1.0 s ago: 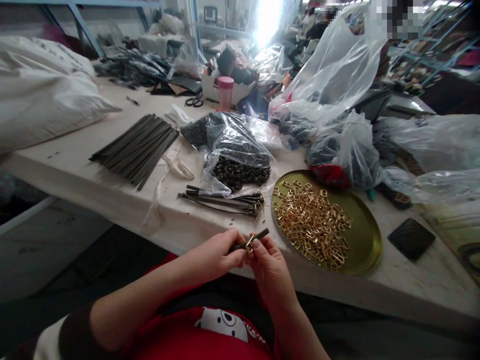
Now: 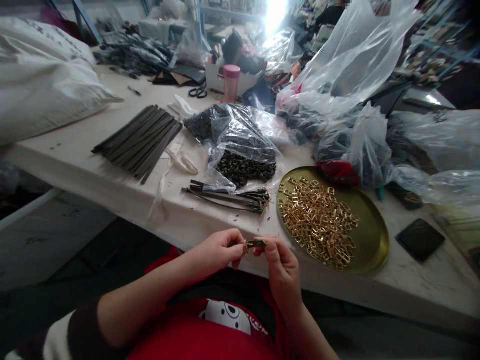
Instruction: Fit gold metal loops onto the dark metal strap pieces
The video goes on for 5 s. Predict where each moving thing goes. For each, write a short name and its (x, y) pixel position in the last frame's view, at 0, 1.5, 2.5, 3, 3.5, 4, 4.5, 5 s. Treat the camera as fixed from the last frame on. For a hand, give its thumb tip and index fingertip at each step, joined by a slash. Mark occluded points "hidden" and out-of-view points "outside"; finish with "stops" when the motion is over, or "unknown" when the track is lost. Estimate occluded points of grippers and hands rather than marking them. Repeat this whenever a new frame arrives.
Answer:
dark strap piece: (247, 245) (242, 260) (243, 256) (239, 255) (238, 254) (242, 258) (244, 249) (235, 220)
gold metal buckle loop: (249, 246) (249, 261) (250, 257) (246, 256) (246, 254) (248, 259) hidden hidden
left hand: (248, 248)/(243, 253) (250, 258)/(241, 258) (248, 260)/(245, 263) (244, 260)/(247, 261) (243, 256)/(246, 247) (243, 262)/(253, 244) (246, 251)/(247, 257) (236, 220)/(236, 225)
right hand: (272, 247)/(258, 247) (257, 268)/(252, 264) (253, 259)/(258, 255) (249, 259)/(253, 255) (248, 269)/(245, 256) (254, 257)/(253, 250) (248, 243)/(248, 237) (244, 183)/(243, 183)

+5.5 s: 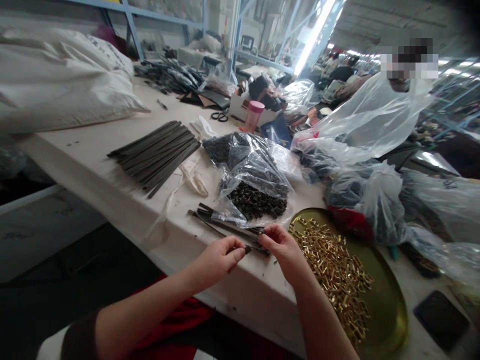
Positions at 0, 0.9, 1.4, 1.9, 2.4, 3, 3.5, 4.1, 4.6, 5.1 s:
dark strap piece: (246, 250) (245, 269) (244, 281) (238, 287) (243, 333) (240, 327) (241, 331) (245, 351) (241, 345) (236, 328)
gold metal buckle loop: hidden (246, 269) (248, 275) (250, 281) (263, 327) (266, 323) (266, 331) hidden hidden (250, 333)
small dark keeper loop: (262, 233) (255, 271) (246, 275) (252, 285) (246, 334) (243, 330) (244, 332) (248, 351) (245, 340) (241, 330)
left hand: (247, 252)/(244, 258) (243, 277)/(251, 260) (244, 278)/(250, 258) (246, 295)/(245, 291) (241, 338)/(242, 330) (244, 334)/(241, 325) (247, 336)/(245, 331) (252, 359)/outside outside (237, 335)/(227, 351)
right hand: (260, 233)/(263, 234) (257, 276)/(250, 269) (248, 277)/(239, 266) (253, 285)/(251, 274) (250, 320)/(249, 324) (251, 317)/(252, 324) (250, 322)/(253, 330) (251, 347)/(253, 352) outside/(238, 339) (259, 326)/(250, 319)

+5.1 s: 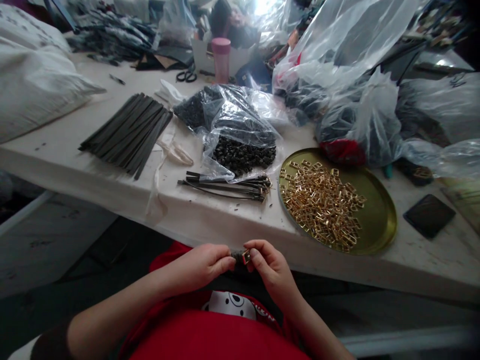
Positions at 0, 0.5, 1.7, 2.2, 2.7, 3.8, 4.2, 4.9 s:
dark strap piece: (234, 257) (235, 247) (229, 247) (213, 193) (216, 185) hidden hidden hidden
gold metal buckle loop: (246, 257) (248, 244) hidden hidden hidden hidden hidden hidden
dark strap piece: hidden hidden hidden hidden (183, 146) (232, 250) (232, 243) (234, 251)
left hand: (235, 261)/(230, 274) (236, 249)/(229, 262) (226, 248)/(224, 254) (150, 151)/(153, 154) (163, 172)/(166, 171) (234, 256)/(236, 246) (237, 247)/(238, 241) (231, 264)/(239, 249)
right hand: (251, 250)/(245, 249) (247, 250)/(246, 237) (228, 250)/(229, 246) (242, 200)/(240, 188) (243, 196)/(248, 179) (243, 232)/(244, 238) (240, 237)/(238, 244) (253, 234)/(249, 237)

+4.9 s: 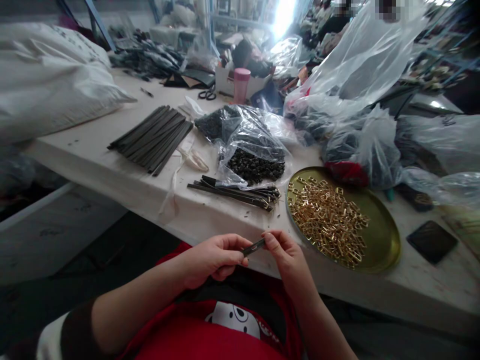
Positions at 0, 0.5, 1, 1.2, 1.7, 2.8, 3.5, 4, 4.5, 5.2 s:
dark strap piece: (248, 250) (251, 241) (231, 215) (229, 216) (251, 225) (249, 246) (253, 252) stops
small dark keeper loop: hidden hidden hidden (266, 175) (265, 220) (260, 247) (263, 253) (260, 252) (262, 252) (265, 245)
left hand: (248, 261)/(253, 249) (250, 240)/(249, 246) (242, 208)/(239, 208) (241, 208)/(240, 206) (251, 229)/(247, 230) (246, 246)/(244, 253) (253, 252)/(246, 258) (251, 254)/(247, 260) (250, 254)/(248, 261) (254, 256)/(256, 260)
right hand: (267, 236)/(262, 240) (267, 232)/(265, 231) (259, 178)/(259, 179) (264, 177)/(264, 178) (267, 221)/(263, 224) (260, 246)/(253, 245) (262, 249)/(254, 251) (261, 247)/(257, 251) (267, 247)/(259, 249) (268, 239)/(265, 242)

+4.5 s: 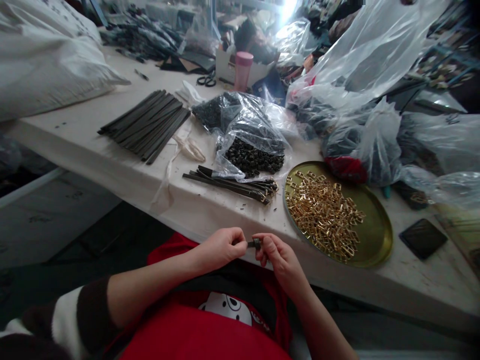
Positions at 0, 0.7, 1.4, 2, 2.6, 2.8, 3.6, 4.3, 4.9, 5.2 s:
dark strap piece: (249, 244) (248, 244) (246, 240) (245, 247) (249, 253) (248, 247) (250, 240) (250, 250) (254, 256) (252, 227)
small dark keeper loop: (257, 244) (261, 237) (258, 232) (254, 241) (254, 250) (253, 244) (251, 239) (250, 249) hidden hidden
left hand: (245, 246)/(242, 252) (248, 248)/(250, 252) (247, 241)/(251, 243) (252, 244)/(255, 253) (257, 255)/(247, 261) (257, 250)/(248, 253) (249, 242)/(244, 247) (249, 254)/(244, 263) (252, 261)/(252, 243) (253, 229)/(247, 238)
right hand: (262, 239)/(254, 241) (264, 231)/(260, 234) (261, 225)/(256, 229) (258, 232)/(254, 236) (257, 249)/(254, 245) (257, 244)/(253, 241) (254, 243)/(251, 248) (253, 251)/(251, 255) (247, 260)/(243, 256) (301, 215)/(299, 214)

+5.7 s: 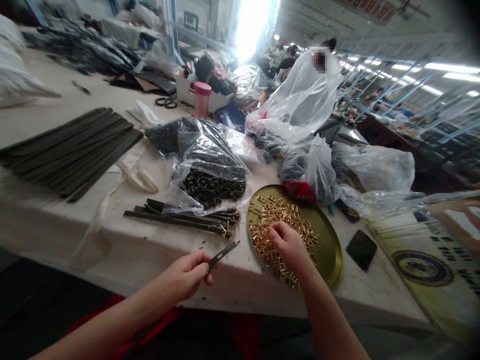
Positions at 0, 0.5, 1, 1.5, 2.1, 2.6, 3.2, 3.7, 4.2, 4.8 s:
dark strap piece: (212, 262) (202, 279) (203, 297) (206, 280) (197, 269) (198, 297) (199, 284) (204, 282) (207, 297) (211, 290)
gold metal buckle loop: (267, 232) (213, 297) (210, 306) (213, 284) (213, 272) (213, 290) (216, 276) (219, 275) (223, 290) (226, 280)
left hand: (216, 266)/(214, 270) (211, 290)/(204, 298) (207, 306)/(209, 310) (210, 286)/(209, 290) (211, 277)/(210, 276) (211, 302)/(207, 310) (213, 288)/(207, 295) (218, 287)/(212, 292) (221, 302)/(215, 308) (224, 295)/(216, 302)
right hand: (266, 230)/(267, 236) (213, 301)/(210, 304) (216, 299)/(208, 306) (212, 294)/(209, 289) (217, 279)/(214, 275) (218, 291)/(217, 278) (220, 282)/(223, 273) (223, 280)/(224, 280) (229, 286)/(227, 285) (229, 280)/(227, 280)

